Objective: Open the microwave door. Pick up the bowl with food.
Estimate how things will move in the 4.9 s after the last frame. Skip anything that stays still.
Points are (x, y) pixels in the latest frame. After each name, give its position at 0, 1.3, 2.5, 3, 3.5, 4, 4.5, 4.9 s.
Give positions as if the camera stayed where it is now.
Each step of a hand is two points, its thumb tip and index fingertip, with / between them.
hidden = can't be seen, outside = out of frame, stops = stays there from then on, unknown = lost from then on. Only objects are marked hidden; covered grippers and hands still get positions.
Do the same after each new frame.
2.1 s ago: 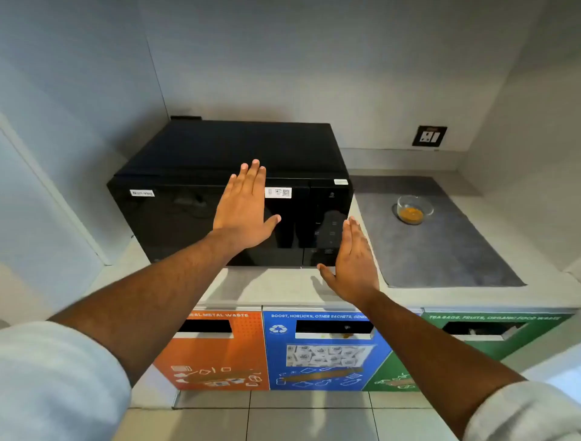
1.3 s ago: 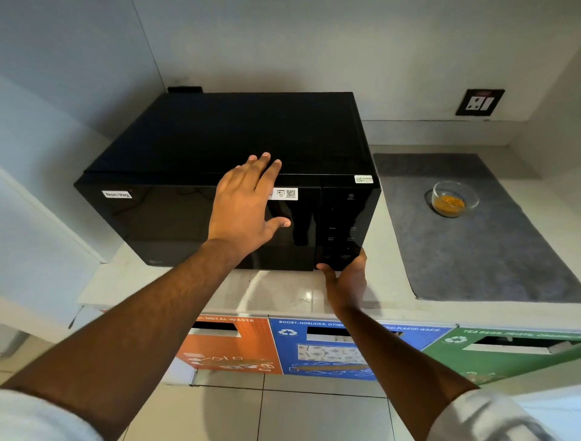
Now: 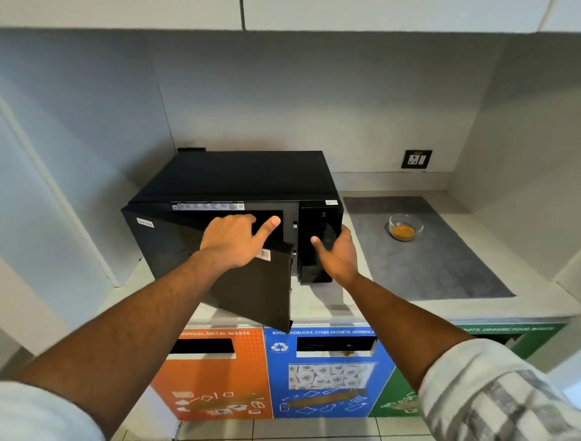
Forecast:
black microwave door: (218, 268) (110, 338) (69, 331) stops
left hand: (276, 218)/(251, 221) (158, 257)/(115, 228) (218, 245)/(186, 204) (352, 246)/(330, 203) (407, 244)/(386, 216) (397, 238)/(380, 236) (385, 218)/(385, 221) (397, 217)/(401, 215)
right hand: (312, 238)/(334, 224) (278, 234)/(288, 195) (297, 239)/(313, 198) (381, 248)/(401, 214) (431, 248)/(448, 225) (422, 241)/(430, 235) (419, 222)/(414, 220) (414, 217)/(404, 217)

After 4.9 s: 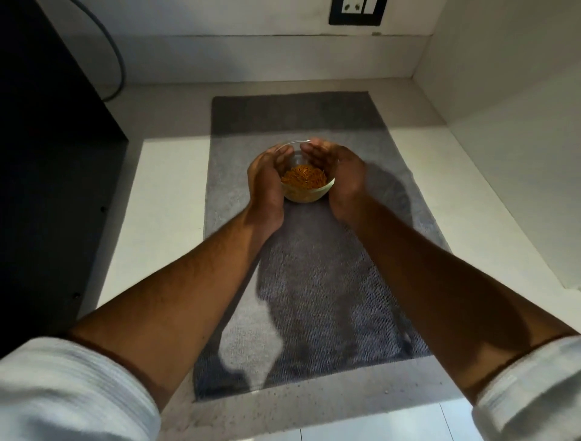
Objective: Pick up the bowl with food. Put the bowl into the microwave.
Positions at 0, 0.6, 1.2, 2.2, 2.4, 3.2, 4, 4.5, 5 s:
glass bowl with orange food: (304, 173) (302, 203) (240, 345) hidden hidden hidden outside outside outside
left hand: (281, 153)/(294, 148) (275, 175)/(286, 170) (202, 289)/(228, 268) unknown
right hand: (326, 149)/(310, 146) (328, 176)/(309, 168) (293, 285)/(264, 258) unknown

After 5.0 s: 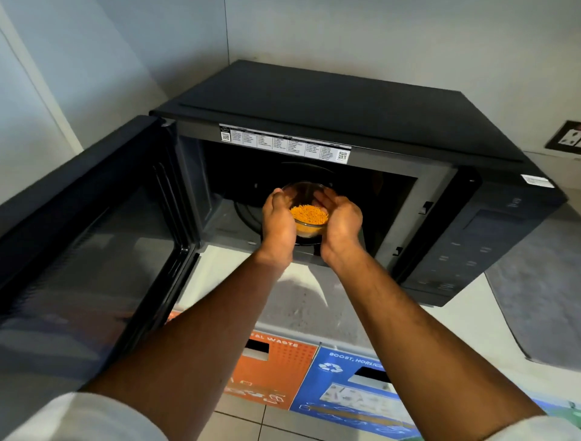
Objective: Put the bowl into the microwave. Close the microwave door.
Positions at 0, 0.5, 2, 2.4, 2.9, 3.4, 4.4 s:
black microwave door: (91, 268) (91, 268) (91, 268) (91, 268) (91, 268) (91, 268) (115, 338)
glass bowl with orange food: (308, 210) (300, 190) (299, 183) stops
left hand: (280, 196)/(293, 194) (280, 174)/(291, 172) (279, 161)/(291, 166) (272, 170)/(277, 173) (269, 212)/(256, 204) (232, 242)/(193, 199) (140, 285)/(57, 219)
right hand: (333, 206)/(321, 196) (322, 184)/(308, 175) (320, 168)/(311, 169) (325, 178)/(325, 179) (296, 228)/(319, 204) (351, 257)/(379, 210) (467, 241)/(513, 172)

